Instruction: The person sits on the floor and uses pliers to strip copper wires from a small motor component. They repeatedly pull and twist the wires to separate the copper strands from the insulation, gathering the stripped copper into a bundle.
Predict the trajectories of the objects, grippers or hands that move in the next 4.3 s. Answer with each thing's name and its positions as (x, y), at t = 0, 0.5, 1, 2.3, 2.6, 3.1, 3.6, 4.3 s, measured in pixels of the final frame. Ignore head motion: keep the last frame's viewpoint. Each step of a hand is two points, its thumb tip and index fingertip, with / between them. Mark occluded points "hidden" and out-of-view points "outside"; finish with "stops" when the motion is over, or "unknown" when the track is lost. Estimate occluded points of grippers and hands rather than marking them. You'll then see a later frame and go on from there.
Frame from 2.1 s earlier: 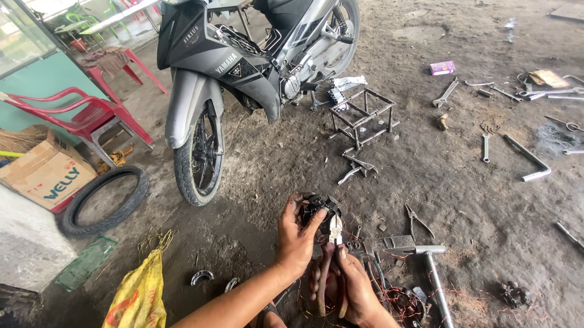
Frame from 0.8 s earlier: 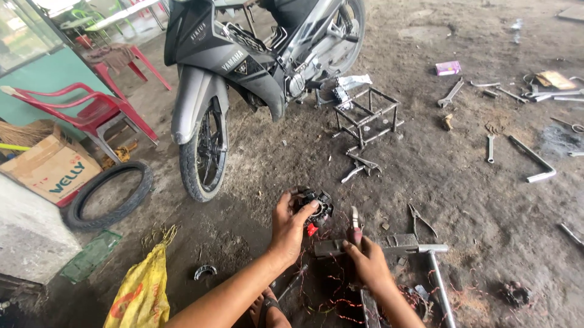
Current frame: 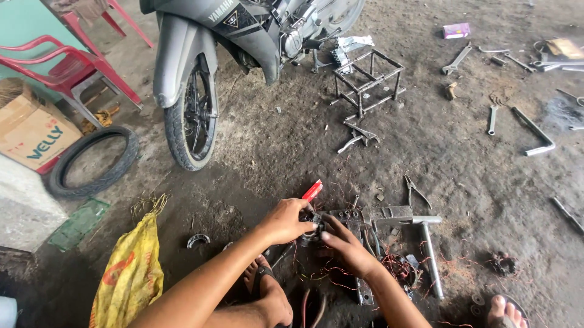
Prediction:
black motor stator core: (312, 226) (342, 310) (333, 327) hidden hidden hidden hidden hidden
bundle of copper wire: (394, 269) (394, 269) (394, 269) (405, 98) (390, 133) (359, 162) (351, 197) (338, 195)
left hand: (314, 226)/(310, 214) (320, 231)/(317, 213) (328, 248)/(327, 226) (354, 183)/(388, 161) (336, 196)/(360, 167) (361, 190)/(351, 201) (355, 193)/(349, 190) (352, 159)/(349, 151)
right hand: (322, 240)/(320, 219) (334, 317)/(322, 301) (342, 281)/(344, 240) (413, 55)/(418, 82) (394, 107)/(398, 121) (355, 135)/(357, 143) (363, 226)/(340, 154) (339, 223)/(326, 166)

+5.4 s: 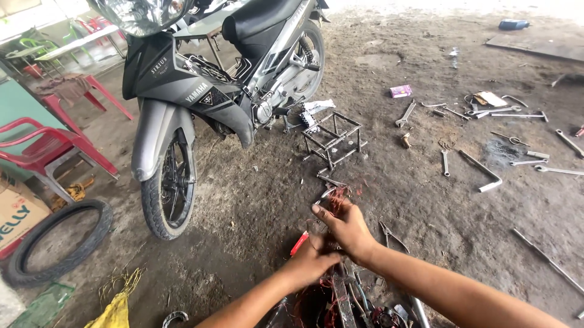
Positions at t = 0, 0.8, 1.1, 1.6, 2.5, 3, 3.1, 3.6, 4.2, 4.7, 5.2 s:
bundle of copper wire: (338, 214) (334, 213) (341, 217) (338, 211) (322, 226) (322, 244) (323, 247) (320, 254) (312, 261) (336, 212) (338, 212)
left hand: (344, 260)/(345, 246) (334, 245)/(332, 262) (356, 284)/(344, 256) (340, 254)/(329, 254) (317, 231)/(316, 230) (322, 240)/(327, 217) (341, 263)/(326, 212) (315, 238)/(334, 225) (301, 210)/(302, 235) (336, 274)/(344, 243) (308, 237)/(303, 248)
right hand: (315, 206)/(317, 209) (323, 208)/(329, 187) (325, 200)/(333, 203) (340, 180)/(345, 187) (334, 245)/(337, 243) (311, 270)/(303, 240) (315, 283)/(301, 257) (306, 287)/(299, 268) (299, 284)/(296, 279) (323, 212)/(321, 232) (326, 242)/(336, 238)

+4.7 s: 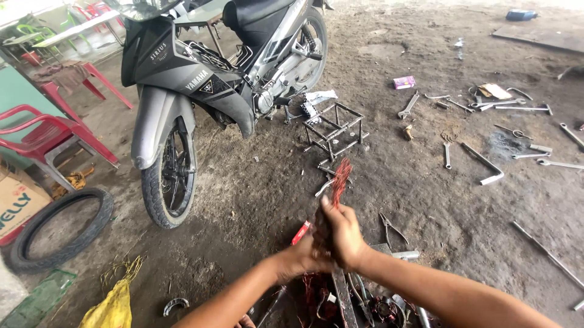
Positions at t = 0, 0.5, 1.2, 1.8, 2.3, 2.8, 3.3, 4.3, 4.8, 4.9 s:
bundle of copper wire: (336, 200) (338, 200) (321, 231) (312, 235) (307, 239) (310, 251) (340, 194) (310, 221) (331, 206) (326, 208)
left hand: (336, 261)/(344, 231) (308, 226)/(303, 236) (318, 218)/(313, 210) (309, 211)/(305, 203) (310, 209)/(306, 200) (292, 197)/(297, 221) (332, 266)/(335, 230) (307, 228)/(306, 212) (321, 243)/(322, 233) (322, 242)/(322, 242)
right hand: (323, 201)/(321, 220) (326, 230)/(335, 226) (325, 235)/(322, 210) (316, 258)/(305, 245) (294, 277)/(287, 249) (299, 263)/(299, 266) (325, 192)/(322, 206) (300, 258)/(298, 242) (317, 222)/(309, 217) (311, 228)/(310, 221)

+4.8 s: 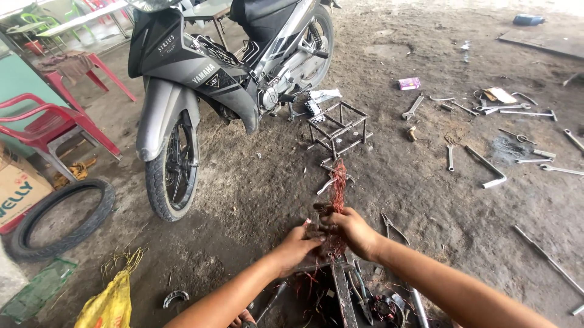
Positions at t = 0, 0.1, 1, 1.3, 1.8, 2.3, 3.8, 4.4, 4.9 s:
bundle of copper wire: (338, 205) (332, 207) (321, 217) (310, 229) (391, 133) (456, 118) (484, 210) (371, 222) (469, 206)
left hand: (326, 241)/(327, 232) (326, 240)/(327, 240) (310, 212)/(304, 209) (302, 199)/(296, 198) (313, 225)/(338, 256) (296, 216)/(296, 219) (385, 258)/(386, 262) (364, 218)/(359, 214) (348, 237)/(347, 241)
right hand: (324, 220)/(315, 215) (317, 226)/(316, 219) (319, 248)/(315, 235) (293, 252)/(291, 241) (371, 122)/(360, 151) (445, 132)/(435, 130) (459, 198)/(449, 197) (353, 237)/(352, 235) (437, 200)/(428, 210)

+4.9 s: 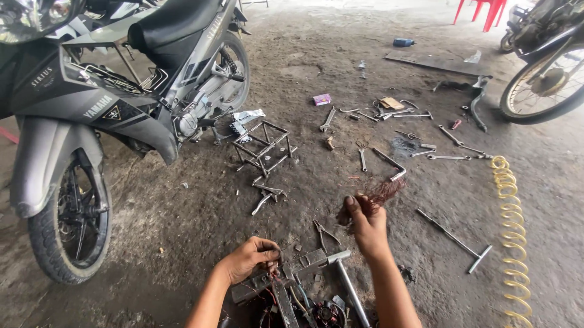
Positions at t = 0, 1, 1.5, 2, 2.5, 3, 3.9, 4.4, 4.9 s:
bundle of copper wire: (372, 200) (282, 237) (283, 240) (279, 257) (325, 212) (322, 208) (309, 216) (285, 235) (414, 202)
left hand: (279, 252)/(279, 256) (269, 208)/(279, 205) (300, 228)/(295, 234) (258, 207)/(264, 231) (306, 261)/(300, 224) (297, 258)/(289, 247) (270, 234)/(269, 242) (262, 209)/(268, 214) (299, 294)/(301, 290)
right hand: (348, 200)/(343, 210) (274, 259)/(270, 248) (275, 267)/(275, 246) (269, 265)/(267, 261) (309, 219)/(304, 223) (309, 223)/(303, 223) (302, 230)/(307, 242) (274, 247)/(277, 238) (407, 187)/(389, 210)

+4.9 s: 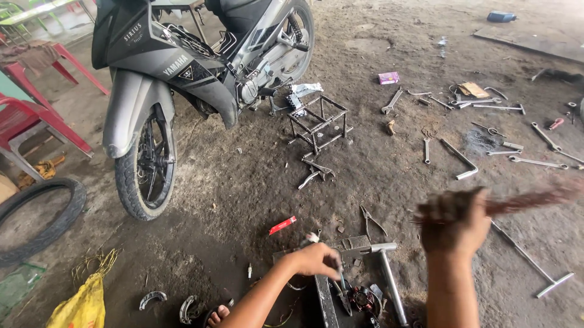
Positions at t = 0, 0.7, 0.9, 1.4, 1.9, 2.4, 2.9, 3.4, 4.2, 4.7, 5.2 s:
bundle of copper wire: (497, 208) (429, 190) (362, 204) (306, 235) (259, 272) (263, 275) (322, 233) (350, 224) (330, 222) (325, 225) (311, 228)
left hand: (338, 275)/(340, 271) (332, 197)/(344, 216) (297, 180)/(321, 183) (257, 179)/(282, 191) (239, 172)/(244, 177) (213, 171)/(218, 177) (252, 171)/(251, 169) (271, 213)/(270, 184) (320, 195)/(322, 200) (311, 186)/(324, 202) (317, 199)/(316, 210)
right hand: (492, 189)/(462, 211) (408, 191)/(395, 199) (354, 219)/(350, 225) (296, 265)/(298, 244) (245, 317)/(242, 287) (262, 304)/(265, 278) (313, 251)/(315, 257) (350, 236)/(360, 247) (318, 235)/(318, 237) (314, 239)/(310, 233) (298, 249)/(303, 229)

